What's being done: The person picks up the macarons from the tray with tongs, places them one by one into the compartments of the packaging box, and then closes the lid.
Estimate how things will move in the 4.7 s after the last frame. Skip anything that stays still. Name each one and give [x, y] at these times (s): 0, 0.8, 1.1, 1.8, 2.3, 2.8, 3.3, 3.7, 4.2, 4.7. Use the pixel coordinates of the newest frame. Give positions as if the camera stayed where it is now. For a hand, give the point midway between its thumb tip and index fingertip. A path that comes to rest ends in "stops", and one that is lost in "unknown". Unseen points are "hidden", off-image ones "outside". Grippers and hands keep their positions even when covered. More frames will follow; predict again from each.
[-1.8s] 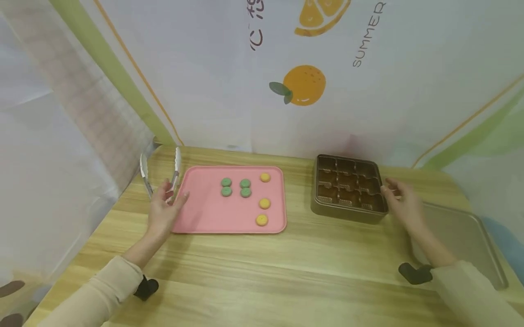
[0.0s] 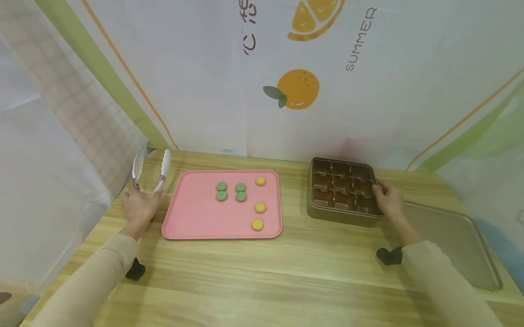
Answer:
metal tongs with white tips: [149, 184] [169, 193] [177, 205] [182, 215] [186, 215] [186, 215] [185, 215] [185, 214] [203, 206] [242, 198]
green macaron: [221, 196] [221, 196] [221, 196] [221, 196] [221, 196] [221, 195] [221, 195] [222, 194] [241, 186] [280, 182]
left hand: [143, 187] [160, 201] [169, 211] [175, 219] [179, 220] [182, 219] [181, 220] [181, 219] [199, 210] [236, 201]

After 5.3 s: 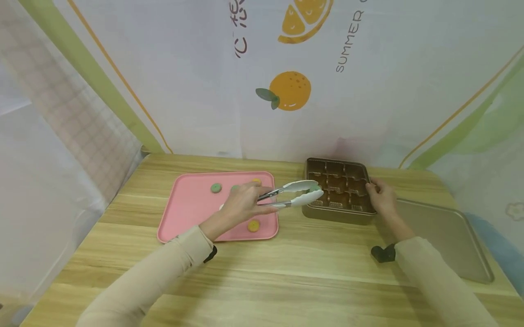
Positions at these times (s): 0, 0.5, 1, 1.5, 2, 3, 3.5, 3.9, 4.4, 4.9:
metal tongs with white tips: [276, 199] [281, 199] [282, 198] [275, 200] [225, 204] [179, 206] stops
green macaron: [314, 189] [318, 193] [318, 197] [317, 200] stops
left hand: [272, 202] [280, 201] [281, 200] [273, 204] [222, 207] [176, 212] [177, 209] stops

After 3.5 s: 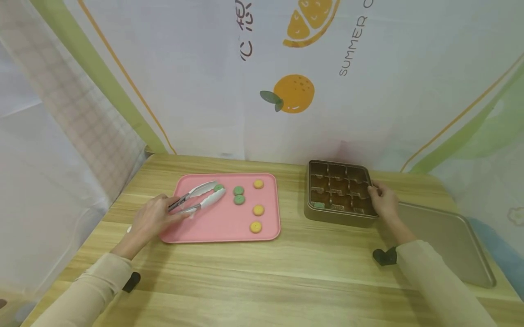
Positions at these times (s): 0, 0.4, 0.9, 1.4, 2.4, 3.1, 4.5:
metal tongs with white tips: [183, 205] [183, 205] [183, 206] [183, 204] [227, 194] [281, 195] [306, 203]
green macaron: [218, 188] [218, 188] [218, 188] [218, 184] [267, 174] [320, 182] [344, 198]
left hand: [180, 209] [181, 210] [181, 211] [180, 207] [226, 196] [277, 198] [303, 209]

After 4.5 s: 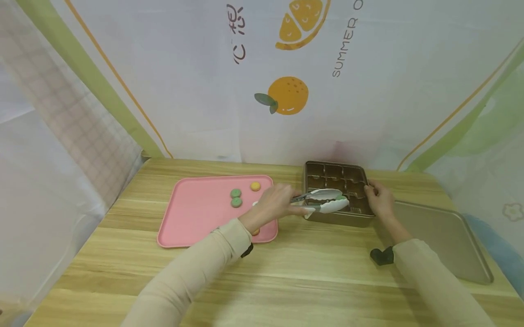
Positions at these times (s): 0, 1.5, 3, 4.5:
metal tongs with white tips: [303, 203] [287, 207] [199, 220] [200, 220]
green macaron: [341, 198] [335, 208] stops
left hand: [300, 210] [286, 210] [195, 227] [196, 227]

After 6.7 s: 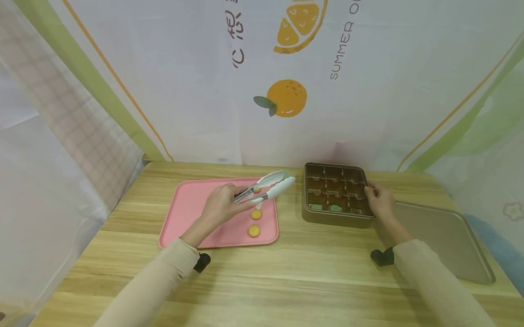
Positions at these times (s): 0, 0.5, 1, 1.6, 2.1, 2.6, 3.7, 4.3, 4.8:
metal tongs with white tips: [251, 194] [274, 191] [285, 189] [286, 189] [286, 192] [269, 196] [217, 206] [205, 210] [205, 211]
green macaron: [287, 177] [309, 176] [318, 180] hidden hidden [317, 191] stops
left hand: [249, 198] [271, 197] [281, 198] [281, 197] [281, 199] [267, 200] [215, 211] [202, 217] [201, 218]

